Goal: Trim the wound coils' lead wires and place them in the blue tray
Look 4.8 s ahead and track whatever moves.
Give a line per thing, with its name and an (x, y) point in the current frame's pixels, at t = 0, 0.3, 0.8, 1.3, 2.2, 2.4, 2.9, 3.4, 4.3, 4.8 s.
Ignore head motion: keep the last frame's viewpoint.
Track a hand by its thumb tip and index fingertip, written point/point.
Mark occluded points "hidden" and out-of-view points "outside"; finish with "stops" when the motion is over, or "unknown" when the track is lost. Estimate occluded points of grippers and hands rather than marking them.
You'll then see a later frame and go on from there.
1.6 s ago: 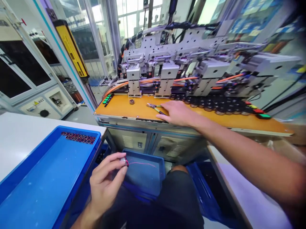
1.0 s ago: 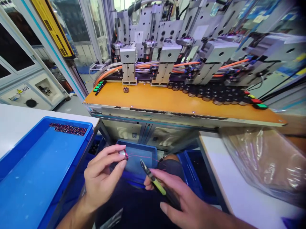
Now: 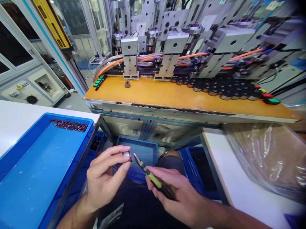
green and black wire cutters: (151, 177) (155, 173) (154, 181) (151, 180) (162, 121) (156, 89) stops
copper-wound stator coil: (127, 156) (126, 159) (127, 160) (126, 162) (113, 163) (86, 179) (43, 139) (51, 128) hidden hidden
copper-wound stator coil: (127, 84) (127, 84) (127, 84) (127, 84) (127, 84) (127, 84) (127, 84) (127, 84) (123, 83) (129, 144)
left hand: (126, 164)/(130, 159) (125, 166)/(121, 163) (126, 170)/(116, 162) (125, 172)/(117, 164) (109, 165)/(112, 156) (81, 176)/(87, 172) (48, 134)/(47, 133) (56, 124)/(53, 124) (129, 82)/(122, 73) (130, 153)/(119, 132)
right hand: (153, 189)/(141, 180) (160, 191)/(145, 164) (167, 207)/(149, 170) (156, 199)/(141, 170) (164, 129)/(152, 111) (155, 91)/(156, 84) unknown

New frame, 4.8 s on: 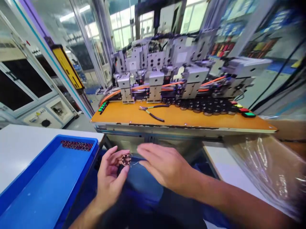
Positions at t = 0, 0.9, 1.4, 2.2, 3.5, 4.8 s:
copper-wound stator coil: (126, 159) (127, 170) (132, 177) (141, 183) (140, 190) (138, 196)
left hand: (127, 167)/(118, 149) (128, 176)/(114, 156) (134, 184)/(119, 161) (140, 195)/(142, 174) (139, 199)/(140, 179) (141, 214)/(140, 190)
right hand: (143, 159)/(138, 155) outside/(132, 215) (141, 178)/(146, 188) (142, 176)/(150, 186) (143, 176)/(150, 183) (144, 196)/(150, 209)

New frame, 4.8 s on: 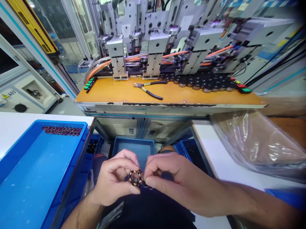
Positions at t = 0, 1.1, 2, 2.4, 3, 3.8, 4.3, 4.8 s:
copper-wound stator coil: (136, 177) (138, 174) (141, 173) (138, 162) (132, 169) (133, 161) (134, 163) (129, 161)
left hand: (142, 198)/(140, 174) (144, 187)/(142, 168) (128, 179)/(137, 159) (138, 182)/(131, 167) (130, 179)/(133, 167) (135, 177)/(126, 168) (140, 177)/(130, 167) (131, 172)/(122, 164)
right hand: (145, 179)/(152, 191) (150, 171)/(146, 176) (153, 172)/(150, 176) (149, 161)/(146, 166) (143, 170)/(141, 173) (148, 159)/(144, 164) (146, 159)/(145, 167) (132, 166)/(141, 169)

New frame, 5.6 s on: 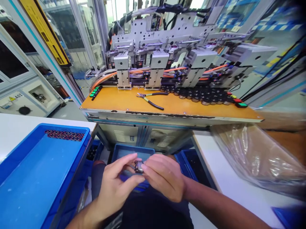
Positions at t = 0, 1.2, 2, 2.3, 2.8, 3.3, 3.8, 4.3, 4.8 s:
green and black wire cutters: (151, 99) (151, 99) (151, 99) (144, 98) (161, 115) (152, 186) (150, 182) (150, 182) (157, 185)
copper-wound stator coil: (139, 167) (140, 169) (120, 160) (113, 161) (119, 159) (127, 158) (127, 159) (127, 160) (130, 164)
left hand: (141, 178)/(138, 157) (139, 176)/(145, 168) (120, 166)/(122, 162) (114, 167)/(114, 164) (119, 166)/(120, 162) (126, 165)/(129, 161) (126, 167)/(130, 163) (126, 167)/(129, 163) (127, 173)/(118, 168)
right hand: (147, 173)/(142, 170) (152, 175)/(148, 172) (139, 103)/(140, 94) (137, 104)/(142, 97) (164, 124)/(158, 109) (163, 218)/(147, 175) (158, 209)/(145, 170) (153, 197)/(139, 172) (166, 209)/(151, 175)

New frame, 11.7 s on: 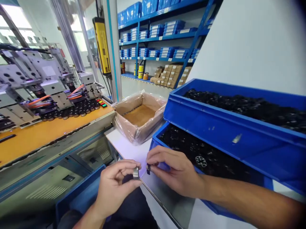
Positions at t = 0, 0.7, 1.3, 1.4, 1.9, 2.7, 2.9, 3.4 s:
bare metal stator core: (136, 172) (138, 173) (138, 178) stops
black plastic end cap: (149, 169) (146, 174) (142, 179) stops
left hand: (141, 182)/(136, 167) (146, 186)/(139, 168) (147, 193)/(139, 170) (148, 195)/(139, 172) (148, 193)/(141, 170) (147, 193)/(139, 170) (147, 193)/(139, 170) (148, 197)/(140, 171)
right hand: (151, 166)/(147, 167) (148, 170)/(144, 171) (148, 181)/(142, 174) (147, 182)/(141, 176) (148, 182)/(141, 178) (147, 181)/(141, 177) stops

